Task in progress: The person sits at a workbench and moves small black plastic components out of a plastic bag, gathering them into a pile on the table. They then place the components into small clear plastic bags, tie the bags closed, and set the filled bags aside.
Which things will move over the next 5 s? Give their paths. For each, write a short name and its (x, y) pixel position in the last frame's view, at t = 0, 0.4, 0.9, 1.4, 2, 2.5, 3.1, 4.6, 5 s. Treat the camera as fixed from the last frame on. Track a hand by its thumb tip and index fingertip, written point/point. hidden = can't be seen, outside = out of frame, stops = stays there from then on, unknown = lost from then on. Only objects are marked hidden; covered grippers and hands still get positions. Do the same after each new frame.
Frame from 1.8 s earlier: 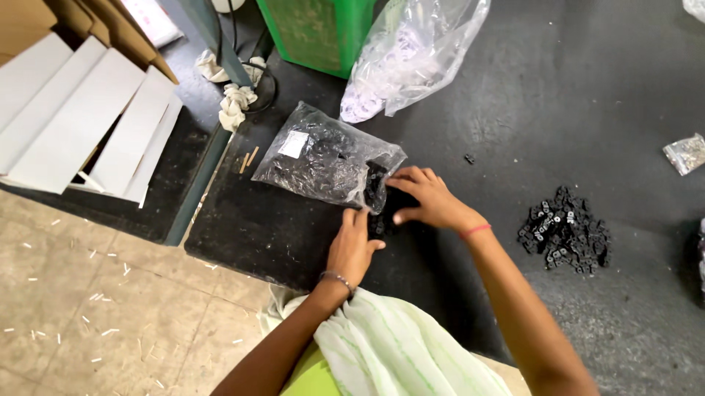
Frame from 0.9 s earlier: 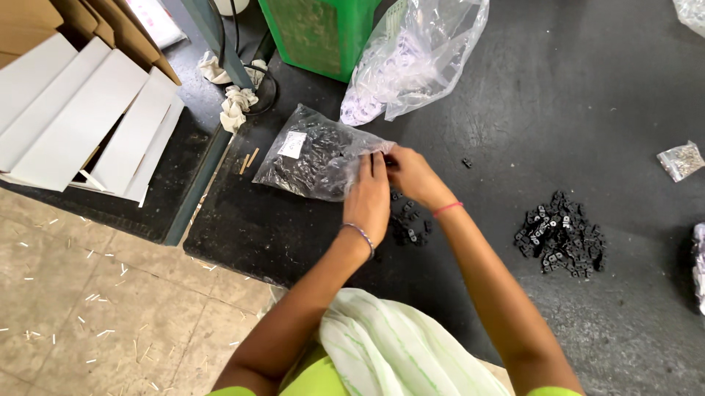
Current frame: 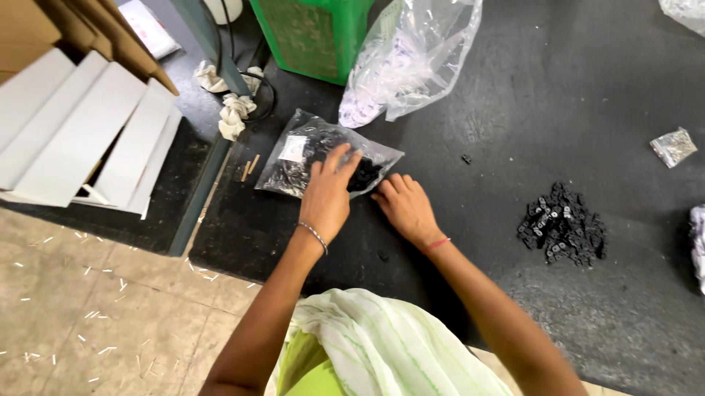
clear labeled bag of black components: (319, 157) (309, 162) (267, 151) (228, 118) (291, 126) stops
handful of loose black components: (380, 207) (380, 200) (356, 206) (356, 206) (356, 206) (393, 199) (400, 205) (376, 198) (392, 206)
left hand: (337, 189)/(355, 153) (332, 196)/(348, 160) (280, 156)/(279, 105) (184, 100)/(204, 86) (307, 190)/(311, 173) (374, 212)/(374, 199) (384, 213)/(387, 196) (371, 179)/(368, 179) (381, 205)/(374, 195)
right hand: (374, 197)/(383, 192) (377, 177)/(387, 193) (284, 118)/(285, 113) (239, 125)/(216, 42) (367, 191)/(364, 165) (396, 196)/(395, 188) (398, 215)/(407, 195) (388, 190)/(395, 187) (406, 198)/(411, 190)

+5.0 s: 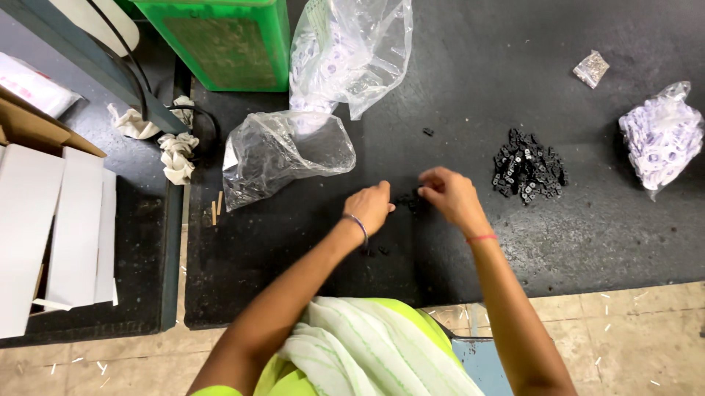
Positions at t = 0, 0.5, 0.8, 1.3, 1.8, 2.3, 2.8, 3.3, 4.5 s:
handful of loose black components: (407, 201) (400, 201) (399, 200) (403, 199) (414, 176) (334, 122) hidden hidden hidden
left hand: (396, 204)/(385, 196) (387, 187)/(381, 186) (388, 181)/(387, 187) (403, 201)/(394, 193) (402, 178)/(392, 176) (316, 125)/(320, 119) (378, 246)/(373, 233) (381, 243)/(382, 234) (315, 183)/(325, 153)
right hand: (420, 190)/(421, 180) (412, 208)/(416, 200) (408, 208)/(414, 202) (407, 206)/(407, 193) (411, 181)/(414, 173) (338, 144)/(325, 126) (383, 211)/(375, 202) (391, 209)/(394, 202) (366, 159)/(351, 150)

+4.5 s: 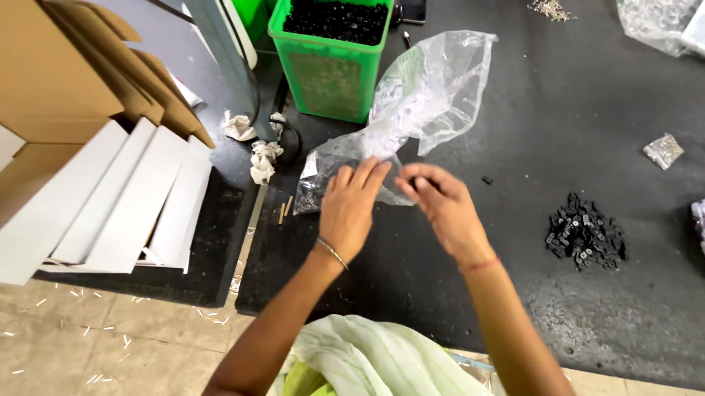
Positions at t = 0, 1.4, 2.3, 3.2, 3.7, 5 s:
clear labeled bag of black components: (340, 167) (338, 161) (406, 145) (395, 222) (380, 214) (344, 210)
left hand: (368, 196)/(383, 171) (366, 200)/(306, 134) (405, 140)/(396, 133) (391, 211)/(386, 200) (363, 194)/(364, 179) (345, 214)/(349, 180)
right hand: (418, 184)/(406, 175) (362, 147)/(353, 139) (404, 176)/(399, 179) (396, 193)/(390, 186) (385, 199)/(377, 191) (368, 187)/(367, 186)

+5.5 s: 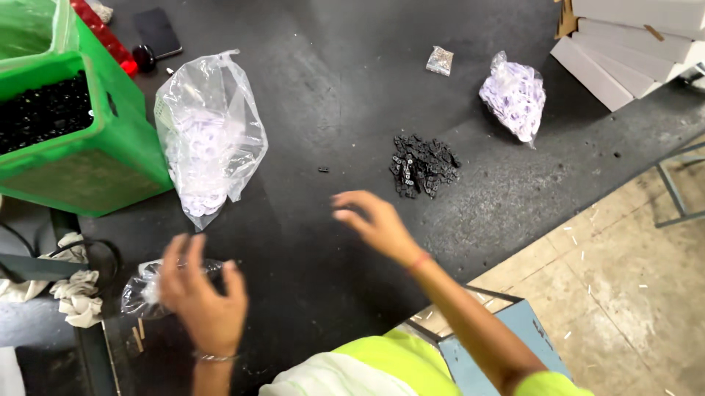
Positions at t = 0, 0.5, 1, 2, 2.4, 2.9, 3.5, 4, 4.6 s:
pile of small black components: (423, 166) (446, 148) (453, 127) (433, 159) (424, 158) (432, 162) (428, 157) (429, 161) (414, 176)
left hand: (229, 265)/(198, 240) (470, 183)/(442, 119) (471, 144)/(448, 92) (443, 178)/(418, 129) (411, 144)/(395, 119) (383, 129)/(387, 116) (449, 135)/(430, 114) (428, 135)/(404, 118) (353, 301)/(339, 287)
right hand: (338, 217)/(337, 204) (439, 147)/(449, 109) (446, 126)/(442, 104) (434, 166)/(445, 129) (429, 165)/(437, 126) (479, 134)/(478, 119) (421, 172)/(428, 130) (430, 159)/(436, 128) (415, 195)/(417, 186)

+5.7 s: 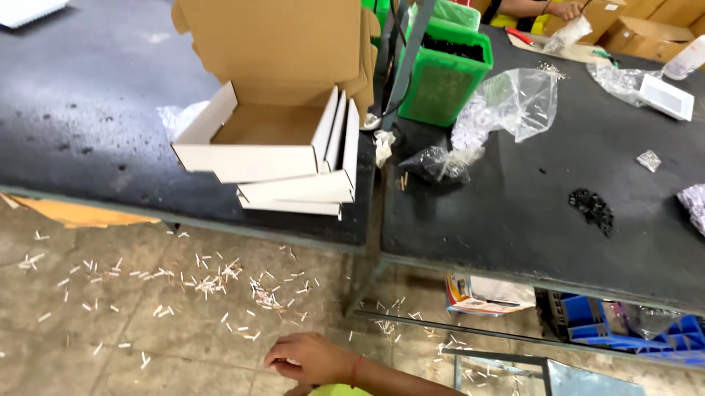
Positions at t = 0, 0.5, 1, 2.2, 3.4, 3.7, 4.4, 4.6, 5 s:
right hand: (274, 372)/(267, 369) (160, 328)/(156, 328) (158, 367)/(158, 364) (625, 211)/(641, 203) (628, 219)/(638, 211) (628, 221)/(636, 212) (605, 215)/(610, 207) (615, 202)/(621, 194) (664, 123)/(670, 115)

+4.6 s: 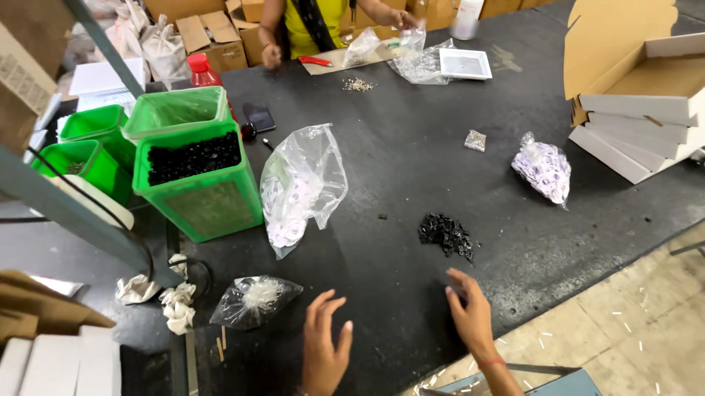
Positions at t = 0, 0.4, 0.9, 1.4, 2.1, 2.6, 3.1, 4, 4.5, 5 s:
small clear zip bag: (411, 42) (411, 42) (435, 59) (448, 126) (470, 220) (488, 219) (456, 217) (442, 232) (452, 222) (457, 214)
left hand: (348, 325)/(340, 301) (379, 283)/(373, 263) (380, 254)/(371, 240) (402, 191)/(393, 188) (407, 243)/(405, 239) (411, 249)/(407, 249) (440, 257)/(433, 258) (421, 274)/(415, 267) (417, 268)/(417, 249) (417, 249)/(427, 238)
right hand: (449, 289)/(451, 272) (447, 172)/(451, 155) (416, 70)/(412, 71) (434, 184)/(415, 166) (425, 236)/(425, 229) (433, 223)/(437, 217) (434, 255)/(431, 252) (430, 265)/(425, 268) (436, 267)/(427, 258) (448, 243)/(443, 232)

